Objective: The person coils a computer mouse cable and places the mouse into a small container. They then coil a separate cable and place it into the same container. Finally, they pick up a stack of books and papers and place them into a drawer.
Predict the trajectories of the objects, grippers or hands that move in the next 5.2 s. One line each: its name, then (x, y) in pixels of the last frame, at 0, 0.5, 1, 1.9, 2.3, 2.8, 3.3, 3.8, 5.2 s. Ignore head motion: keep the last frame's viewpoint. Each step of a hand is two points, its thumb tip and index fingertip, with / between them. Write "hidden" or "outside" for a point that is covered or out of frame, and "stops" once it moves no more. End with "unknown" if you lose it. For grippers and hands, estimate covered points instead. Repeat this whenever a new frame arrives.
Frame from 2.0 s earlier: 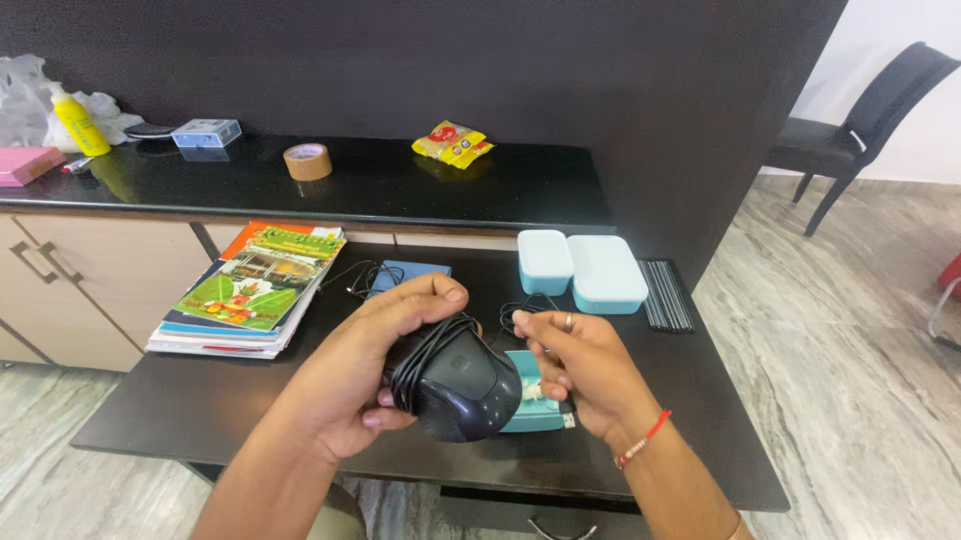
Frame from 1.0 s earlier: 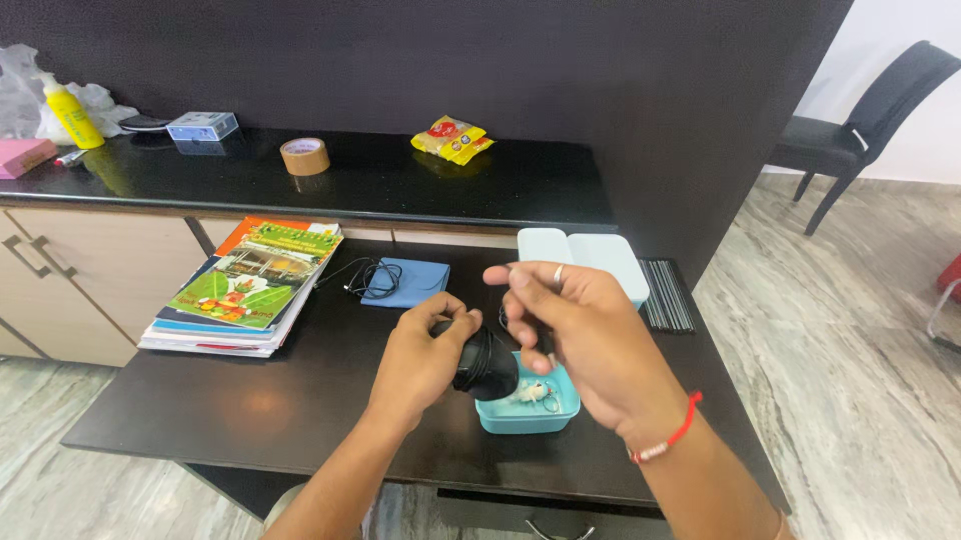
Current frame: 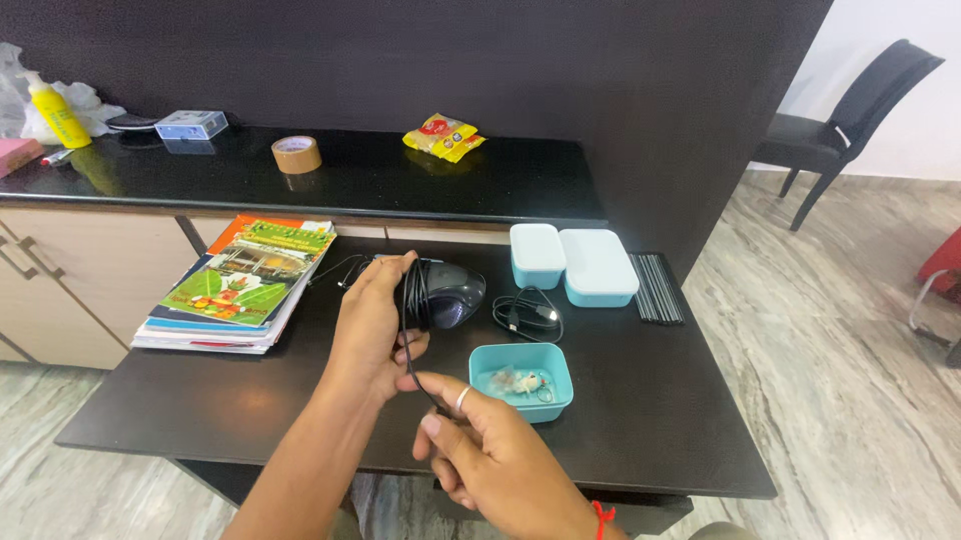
black wired computer mouse: (440, 294) (445, 412) (472, 442) (520, 366) (518, 382) stops
thin black cable: (348, 272) (348, 272) (348, 272) (348, 272) (348, 272) (348, 272) (348, 272) (348, 272) (514, 234)
left hand: (404, 257)/(414, 271) (444, 334)/(450, 345) (484, 384)/(472, 395) (449, 364)/(440, 358) (476, 384)/(464, 357) (477, 382)/(464, 374) (457, 371)/(454, 373) (422, 335)/(419, 336) (492, 261)/(491, 259)
right hand: (426, 426)/(402, 386) (492, 414)/(478, 400) (486, 422)/(480, 399) (519, 373)/(545, 322) (529, 376)/(538, 351) (536, 382)/(557, 379) (577, 324)/(575, 320) (525, 281)/(515, 278) (550, 249)/(545, 236)

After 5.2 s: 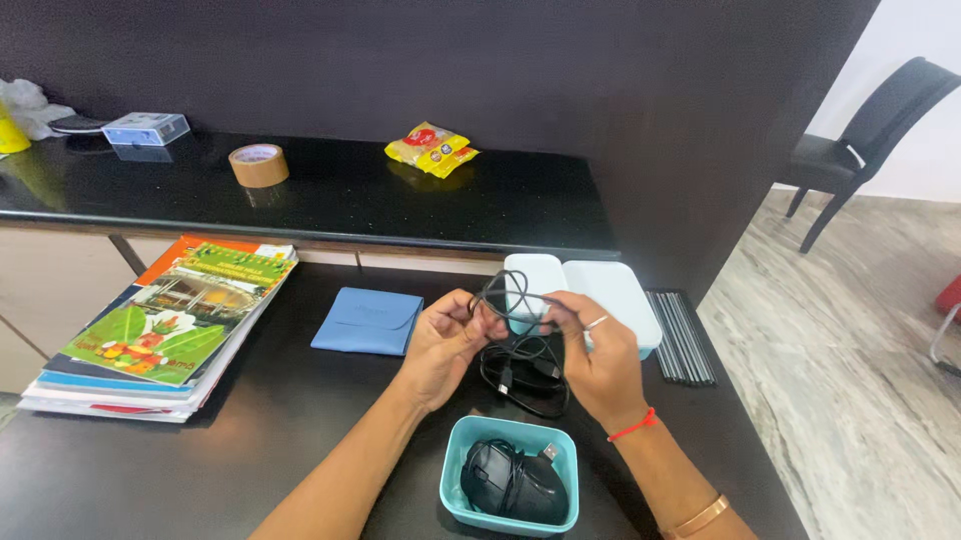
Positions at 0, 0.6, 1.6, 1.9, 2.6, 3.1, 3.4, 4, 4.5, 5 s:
thin black cable: (510, 307) (545, 297) (482, 278) (445, 296) (415, 524) outside outside outside (443, 539) (442, 470)
left hand: (482, 320)/(482, 317) (458, 307)/(436, 307) (360, 271)/(391, 294) (409, 266)/(496, 218) (465, 303)/(395, 61) outside/(617, 488) outside outside (389, 521)/(520, 409) (443, 503)/(472, 457)
right hand: (556, 312)/(549, 295) (661, 277)/(663, 276) (597, 297)/(605, 299) (573, 338)/(596, 313) outside/(501, 505) outside outside outside outside outside

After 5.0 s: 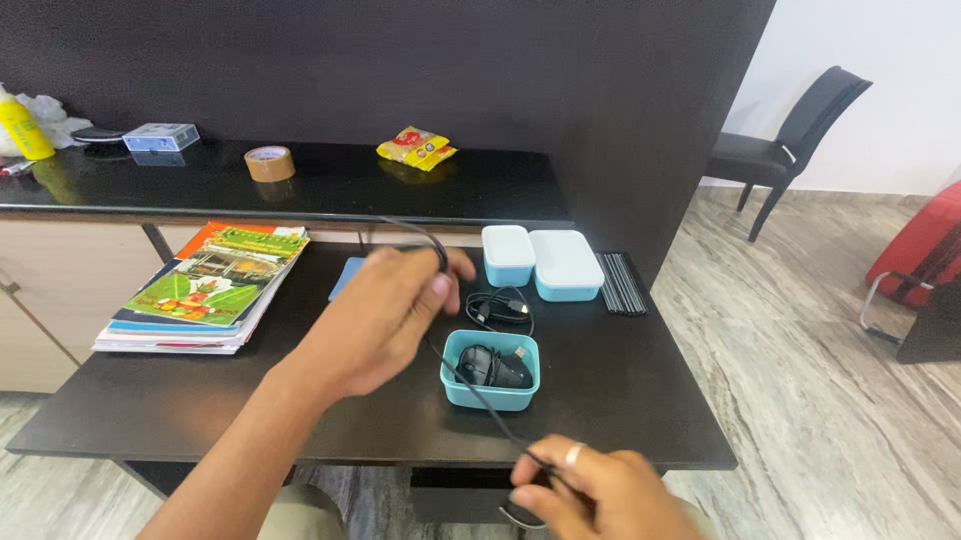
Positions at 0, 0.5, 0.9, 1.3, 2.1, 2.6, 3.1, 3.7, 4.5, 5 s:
thin black cable: (441, 270) (544, 368) (477, 323) (399, 210) (510, 327) (525, 365) (447, 296) (532, 359) (528, 320) (502, 352)
left hand: (443, 284)/(458, 279) (492, 380)/(451, 410) (435, 330)/(429, 398) (323, 171)/(378, 239) (520, 328)/(502, 371) (490, 363)/(480, 425) (435, 275)/(466, 309) (527, 314)/(531, 382) (523, 328)/(533, 318) (478, 359)/(498, 338)
right hand: (535, 501)/(536, 487) (753, 317)/(747, 304) (609, 326)/(579, 316) (503, 429)/(478, 420) (655, 388)/(640, 378) (569, 322)/(562, 318) (463, 418)/(467, 383) (515, 376)/(527, 351) (531, 328)/(526, 306) (519, 359)/(518, 345)

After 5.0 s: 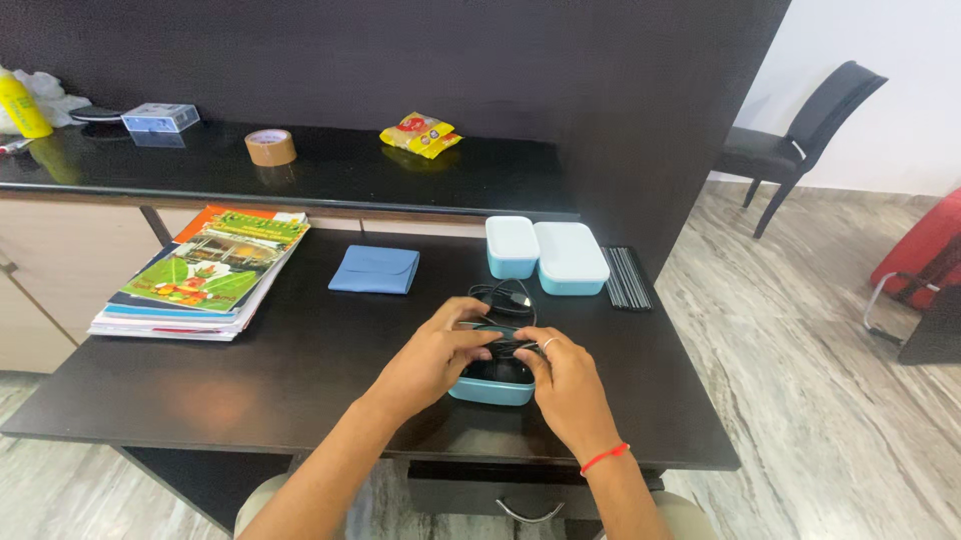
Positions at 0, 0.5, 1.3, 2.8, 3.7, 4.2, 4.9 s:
coiled black USB cable: (505, 301) (505, 301) (505, 301) (481, 294) (494, 285) (466, 293) (461, 346)
left hand: (479, 352)/(499, 331) (455, 352)/(495, 328) (460, 336)/(474, 330) (403, 324)/(406, 322) (404, 327)/(408, 326) (404, 318)/(416, 305) (466, 387)/(451, 337)
right hand: (521, 353)/(520, 339) (524, 345)/(521, 324) (516, 337)/(508, 335) (504, 330)/(484, 290) (502, 313)/(496, 289) (488, 337)/(471, 304) (481, 378)/(461, 336)

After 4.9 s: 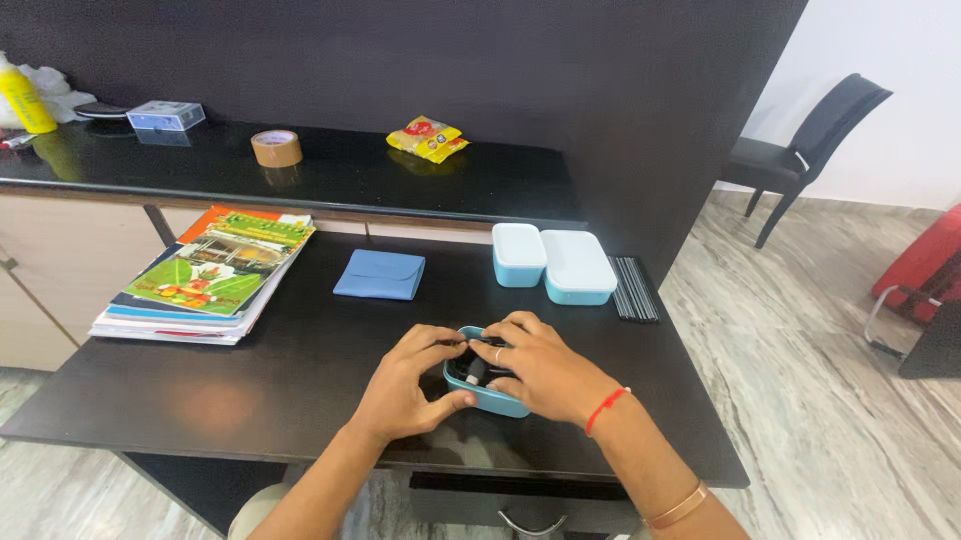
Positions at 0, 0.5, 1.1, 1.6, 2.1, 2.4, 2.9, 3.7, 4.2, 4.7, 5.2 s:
coiled black USB cable: (480, 363) (493, 357) (498, 358) (498, 360) (494, 365) (494, 360) (493, 354) (491, 349) stops
left hand: (477, 400)/(463, 349) (463, 364)/(460, 352) (477, 383)/(462, 363) (477, 385)/(461, 363) (478, 384)/(462, 356) (476, 381)/(461, 356) (479, 379)/(462, 354) (470, 370)/(455, 349) stops
right hand: (492, 391)/(472, 347) (496, 376)/(494, 310) (522, 360)/(521, 333) (521, 367)/(530, 303) (524, 370)/(517, 337) (508, 378)/(516, 342) (512, 398)/(517, 347) (503, 377)/(511, 333) (500, 390)/(511, 336) (498, 382)/(511, 339) (493, 379)/(519, 309)

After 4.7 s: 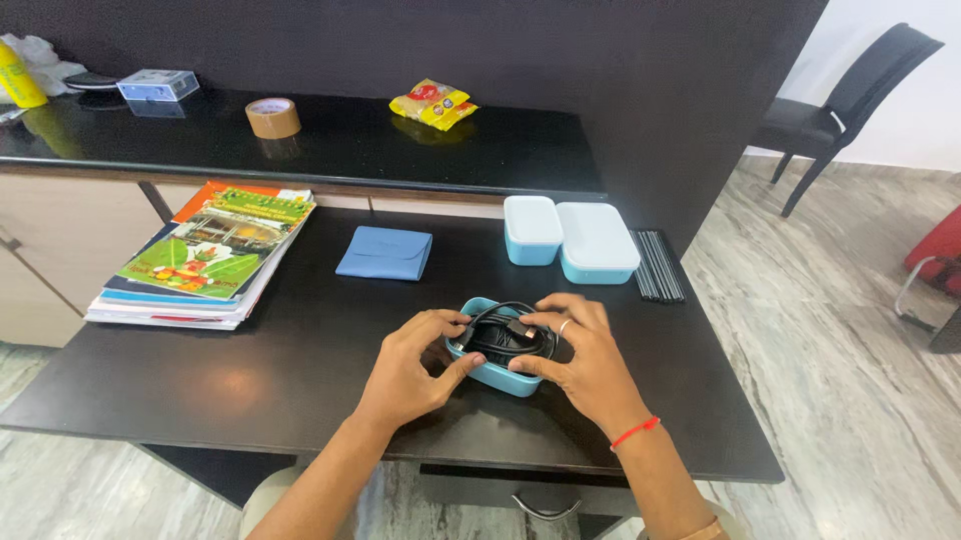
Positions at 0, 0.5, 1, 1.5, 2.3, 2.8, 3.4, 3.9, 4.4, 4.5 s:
coiled black USB cable: (505, 334) (501, 333) (503, 337) (500, 332) (461, 217) (467, 206) stops
open teal plastic container: (500, 349) (500, 349) (500, 349) (496, 346) (457, 221) (459, 211) stops
blue wallet: (384, 253) (384, 253) (384, 253) (384, 253) (384, 253) (381, 244) (389, 231) (380, 224) stops
stack of books and papers: (206, 255) (206, 255) (206, 255) (206, 255) (206, 255) (206, 255) (206, 255) (206, 255) (256, 259) (276, 264)
left hand: (481, 361)/(461, 334) (482, 362)/(462, 337) (479, 361)/(458, 343) (441, 318)/(428, 314) (421, 305)/(409, 300) (410, 308)/(400, 289) (407, 309)/(392, 297) (197, 260)/(130, 245) (213, 297)/(166, 329) (232, 308)/(213, 334)
right hand: (509, 371)/(523, 324) (504, 369)/(532, 293) (496, 403)/(526, 289) (506, 395)/(544, 301) (439, 253)/(494, 207) (416, 245)/(427, 221) (395, 281)/(417, 237) (393, 274)/(403, 251) (394, 278)/(396, 267) (396, 278)/(398, 267)

